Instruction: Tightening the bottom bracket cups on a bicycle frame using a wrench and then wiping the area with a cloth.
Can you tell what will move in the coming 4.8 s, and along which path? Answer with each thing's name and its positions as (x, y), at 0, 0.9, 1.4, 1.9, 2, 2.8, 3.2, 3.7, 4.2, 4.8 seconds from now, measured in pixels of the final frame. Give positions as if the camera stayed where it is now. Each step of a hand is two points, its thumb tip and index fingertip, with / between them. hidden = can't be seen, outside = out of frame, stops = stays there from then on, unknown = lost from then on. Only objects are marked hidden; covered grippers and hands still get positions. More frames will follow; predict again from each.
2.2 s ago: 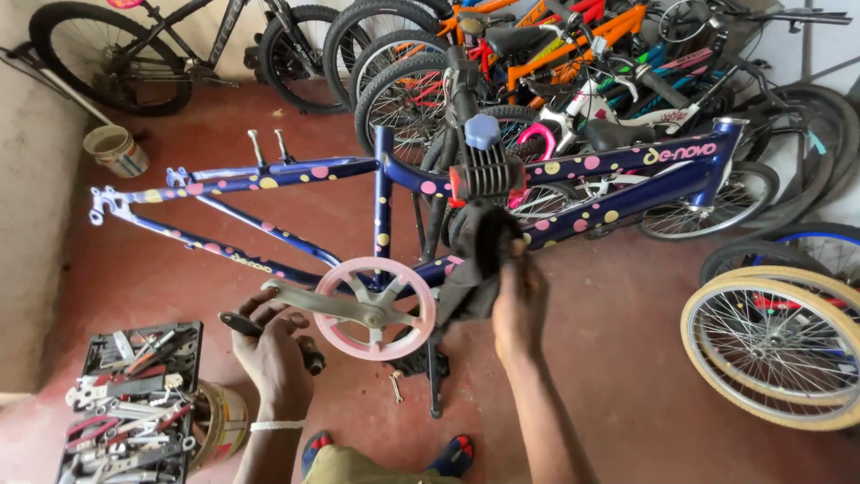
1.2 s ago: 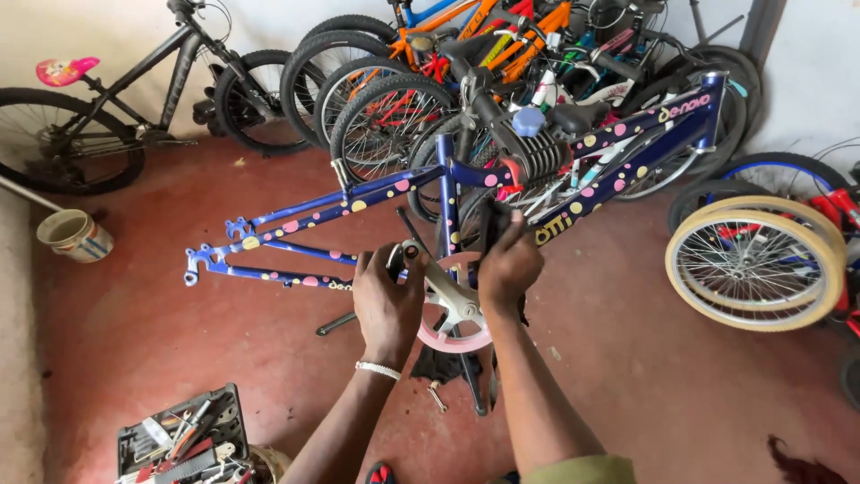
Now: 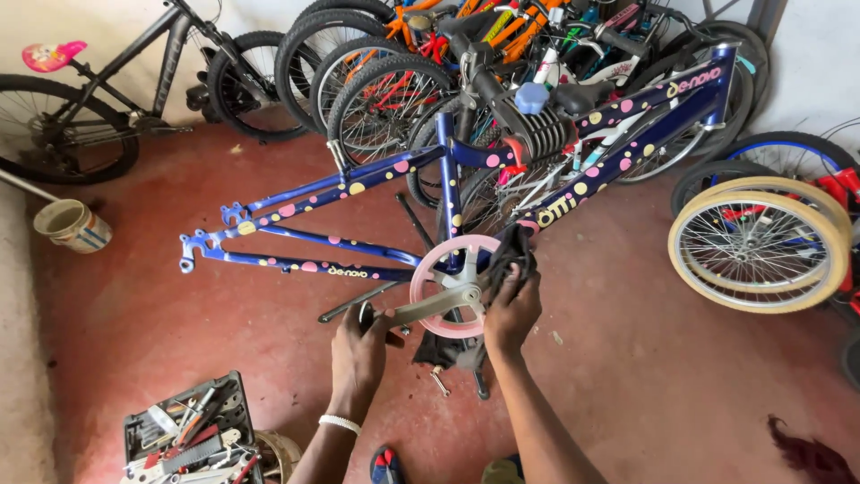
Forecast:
dark wiping cloth: (509, 259) (505, 317) (529, 294) (493, 252) (487, 224) (497, 308) (496, 301) (496, 269) (356, 332) (378, 307)
black-handled socket wrench: (374, 327) (448, 366) (435, 370) (425, 364) (424, 365) (420, 365) (408, 358) (344, 353) (343, 328) (341, 301)
left hand: (388, 311)/(385, 328) (466, 365)/(469, 377) (448, 372)/(451, 375) (440, 365)/(439, 378) (442, 365)/(439, 379) (438, 368)/(439, 371) (420, 360)/(430, 369) (359, 326)/(371, 321) (315, 313)/(331, 312) (370, 277)/(370, 283)
right hand: (517, 271)/(517, 267) (508, 311)/(511, 319) (535, 292)/(539, 296) (496, 253)/(508, 237) (476, 235)/(510, 205) (390, 249)/(449, 235) (402, 242)/(449, 236) (384, 258)/(396, 261) (261, 348)/(261, 309) (433, 266)/(446, 253)

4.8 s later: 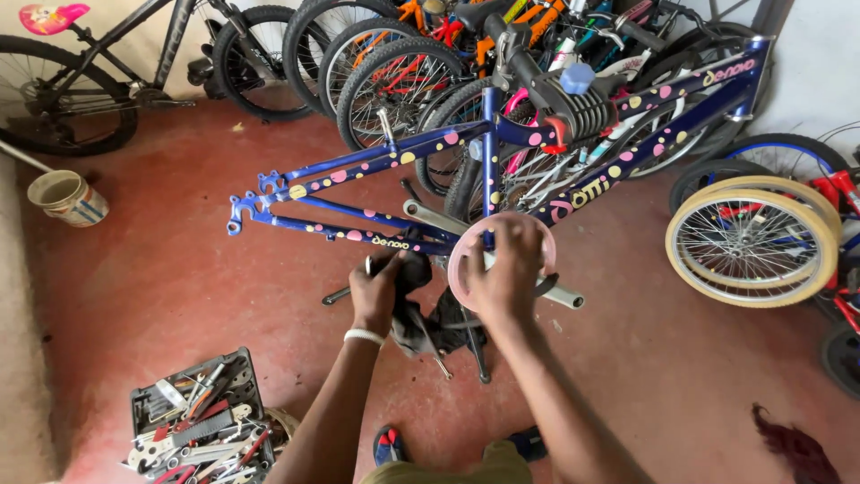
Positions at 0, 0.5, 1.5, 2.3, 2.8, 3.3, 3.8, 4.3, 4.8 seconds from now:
dark wiping cloth: (408, 280) (426, 293) (421, 262) (435, 301) (438, 298) (440, 300) (440, 299) (440, 290) (444, 293)
black-handled socket wrench: (372, 273) hidden hidden (405, 269) (415, 263) (414, 262) (410, 266) (416, 257) (419, 263)
left hand: (402, 251)/(401, 257) (440, 255)/(431, 260) (428, 255)/(422, 264) (443, 266)/(442, 258) (451, 264)/(451, 263) (448, 264)/(448, 265) (447, 262)/(437, 270) (459, 249)/(451, 261) (452, 253)/(442, 260)
right hand: (475, 237)/(488, 225) (525, 248)/(541, 249) (533, 253)/(541, 265) (530, 256)/(542, 266) (531, 257)/(541, 268) (533, 260)/(541, 270) (530, 259)/(539, 273) stops

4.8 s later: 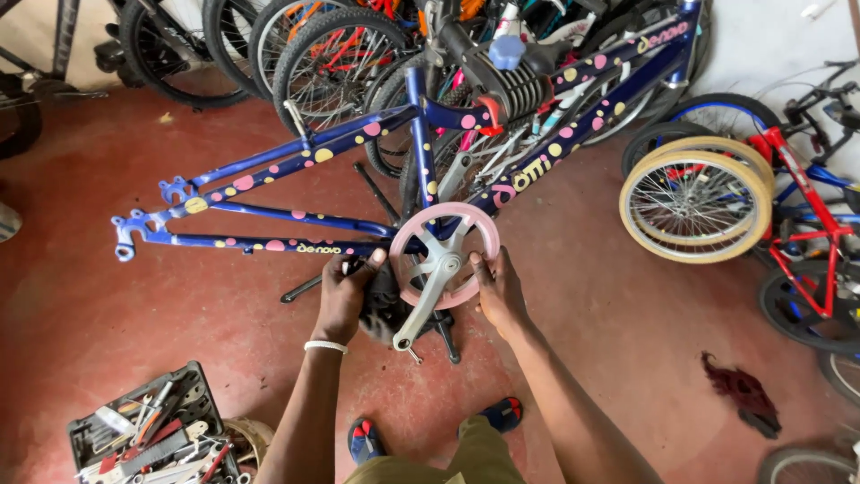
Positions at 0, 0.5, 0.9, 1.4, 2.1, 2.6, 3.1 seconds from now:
dark wiping cloth: (380, 298) (380, 286) (293, 272) (205, 301) (380, 379) (431, 368) (482, 334)
black-handled socket wrench: (349, 269) (340, 268) hidden hidden (350, 388) (383, 387) (445, 355)
left hand: (385, 254)/(376, 262) (384, 254)/(370, 249) (209, 259)/(239, 234) (135, 271)/(149, 261) (345, 320)/(388, 332) (321, 340)/(381, 334) (366, 319)/(424, 300)
right hand: (473, 250)/(482, 266) (476, 254)/(479, 268) (473, 257)/(480, 266) (469, 262)/(473, 273) (384, 352)/(370, 329) (445, 342)/(420, 324) (502, 295)/(460, 281)

